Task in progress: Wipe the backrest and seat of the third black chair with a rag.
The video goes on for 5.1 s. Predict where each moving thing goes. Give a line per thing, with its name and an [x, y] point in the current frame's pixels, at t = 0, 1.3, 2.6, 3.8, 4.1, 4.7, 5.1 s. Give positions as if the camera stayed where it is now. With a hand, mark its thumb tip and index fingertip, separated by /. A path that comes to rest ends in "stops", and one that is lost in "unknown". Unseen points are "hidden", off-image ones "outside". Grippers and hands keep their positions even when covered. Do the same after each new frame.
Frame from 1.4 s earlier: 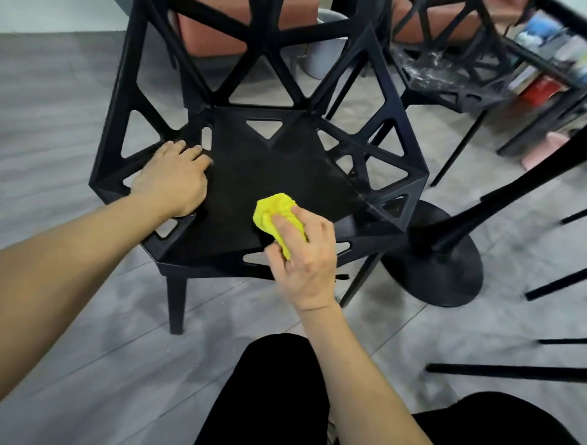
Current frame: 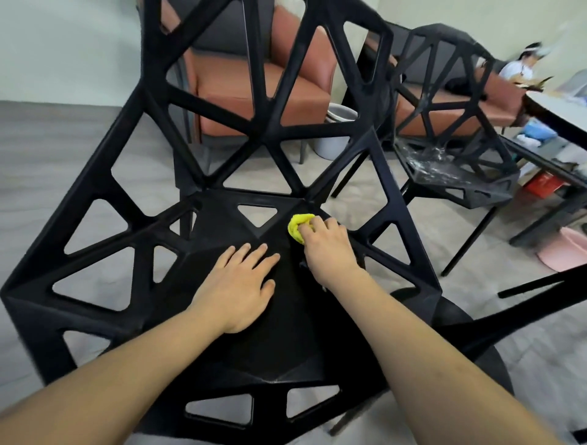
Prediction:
yellow rag: [300, 227] [322, 239] [414, 255] [327, 172] [307, 179] [348, 215] [355, 239]
left hand: [274, 276]/[279, 246] [270, 272]/[275, 250] [305, 270]/[308, 248] [307, 270]/[310, 241] stops
right hand: [304, 248]/[303, 226] [325, 256]/[325, 243] [403, 267]/[426, 226] [311, 195]/[313, 188] [296, 200]/[298, 194] [315, 210]/[313, 204] [356, 253]/[358, 248]

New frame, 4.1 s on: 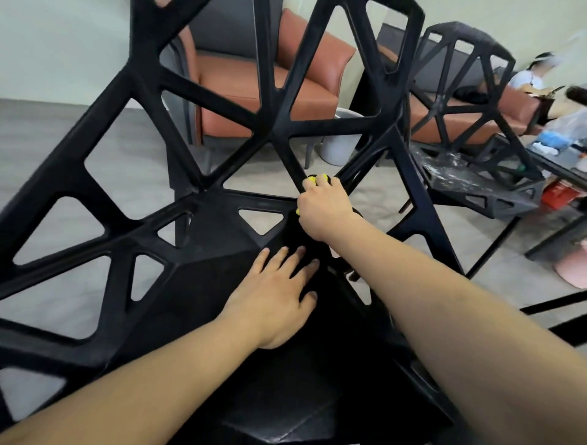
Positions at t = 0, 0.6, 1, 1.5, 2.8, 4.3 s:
yellow rag: [316, 181] [364, 222] [373, 250] [289, 205] [362, 267] [243, 409]
left hand: [314, 287]/[319, 252] [315, 286]/[320, 253] [316, 285]/[319, 253] [291, 267]/[276, 237] [289, 268]/[266, 250] [136, 368]/[157, 346]
right hand: [304, 204]/[306, 197] [325, 215]/[323, 209] [375, 267]/[377, 260] [294, 228]/[296, 216] [385, 288]/[374, 276] outside/[248, 423]

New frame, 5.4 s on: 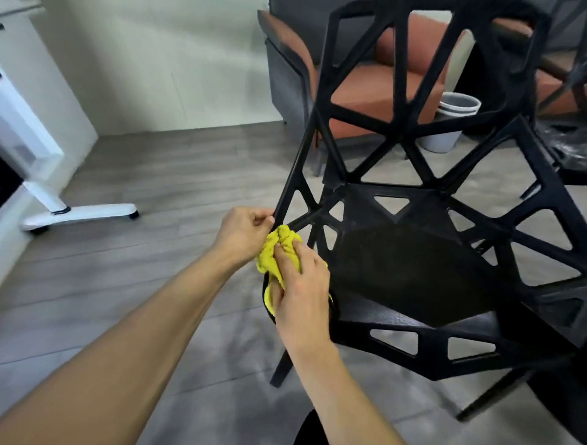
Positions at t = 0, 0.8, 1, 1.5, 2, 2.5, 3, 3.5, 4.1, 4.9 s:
yellow rag: [278, 252] [306, 211] [310, 203] [331, 186] [348, 197] [318, 228] [420, 216] [342, 245] [382, 292] [421, 205]
left hand: [269, 218]/[281, 215] [285, 217]/[278, 195] [277, 232]/[274, 199] [279, 229]/[275, 199] [277, 232]/[273, 199] [279, 235]/[275, 201] [305, 233]/[310, 219] [303, 231]/[307, 221] [324, 241]/[320, 239] [390, 265]/[386, 241]
right hand: [275, 279]/[281, 247] [313, 225]/[313, 218] [324, 218]/[326, 213] [346, 197]/[345, 194] [351, 190]/[358, 196] [320, 228]/[322, 226] [421, 229]/[428, 218] [355, 259]/[348, 242] [384, 316]/[392, 294] [422, 221]/[427, 203]

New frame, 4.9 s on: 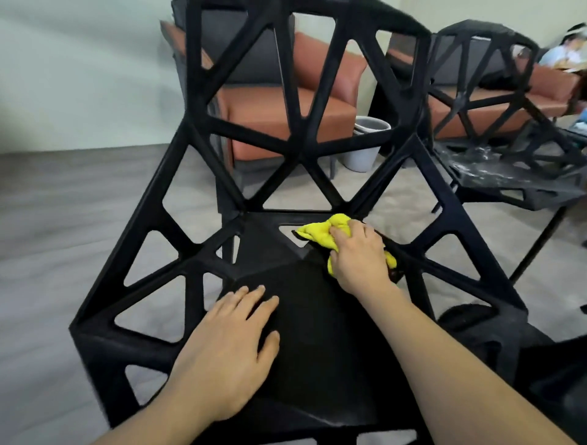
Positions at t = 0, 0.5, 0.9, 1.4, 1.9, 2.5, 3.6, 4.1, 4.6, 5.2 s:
yellow rag: [330, 233] [300, 258] [325, 320] [321, 86] outside outside outside outside [216, 7] outside
black lattice chair: [293, 252] [293, 252] [293, 252] [293, 252] [293, 252] [293, 252] [293, 252] [316, 221] [308, 218] [267, 217]
left hand: [279, 329]/[282, 288] [269, 330]/[272, 303] [235, 343]/[238, 305] outside outside outside outside outside/[354, 10] outside/[349, 11] outside
right hand: [332, 252]/[337, 230] [294, 300]/[291, 268] [329, 369]/[316, 317] [303, 114]/[319, 81] outside outside outside outside [175, 1]/outside outside

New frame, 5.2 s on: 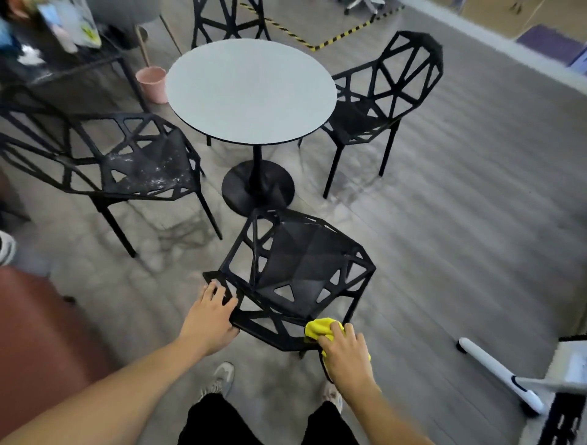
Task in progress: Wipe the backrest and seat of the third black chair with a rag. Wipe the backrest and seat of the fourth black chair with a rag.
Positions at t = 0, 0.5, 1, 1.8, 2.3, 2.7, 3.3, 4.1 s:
yellow rag: [322, 330] [403, 294] [425, 242] [368, 230] [233, 192] [164, 168] [123, 118] [139, 132]
black lattice chair: [293, 277] [319, 275] [333, 254] [328, 235] stops
dusty black lattice chair: [119, 161] [119, 161] [119, 161] [119, 161] [119, 161] [119, 161] [119, 161] [112, 179]
left hand: [239, 324]/[233, 301] [340, 338]/[319, 326] [379, 295]/[360, 281] [318, 278]/[313, 261] [173, 239]/[171, 230] [109, 215]/[110, 209] [98, 157]/[95, 154] [128, 192]/[127, 197]
right hand: [333, 371]/[328, 356] [420, 328]/[412, 317] [435, 266]/[428, 259] [371, 247]/[371, 222] [239, 207]/[236, 182] [170, 178]/[166, 157] [128, 123]/[125, 112] [130, 129]/[126, 113]

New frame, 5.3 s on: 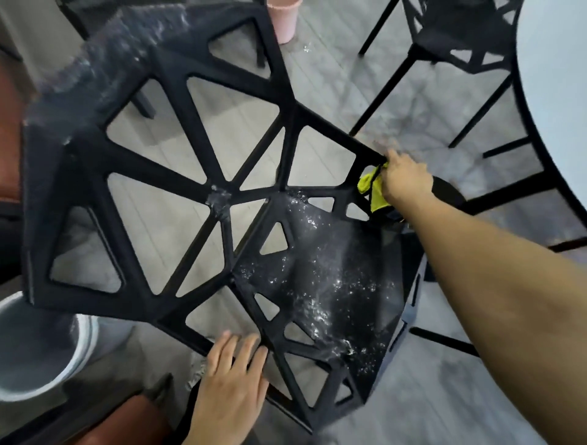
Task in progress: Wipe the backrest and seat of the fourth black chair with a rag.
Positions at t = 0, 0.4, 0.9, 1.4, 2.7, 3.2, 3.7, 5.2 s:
yellow rag: [374, 187] [424, 250] [450, 340] outside outside [481, 253] outside outside
dusty black lattice chair: [271, 234] [300, 245] [331, 285] [355, 327] [386, 316] stops
left hand: [258, 374]/[257, 354] [255, 349]/[252, 335] [245, 349]/[253, 335] [255, 335]/[269, 318] [453, 295]/[476, 261] [436, 267]/[433, 254] [440, 268]/[439, 252] [480, 251]/[475, 227]
right hand: [394, 172]/[391, 163] [447, 238]/[450, 229] [480, 344]/[485, 336] outside outside [475, 283]/[517, 247] outside outside

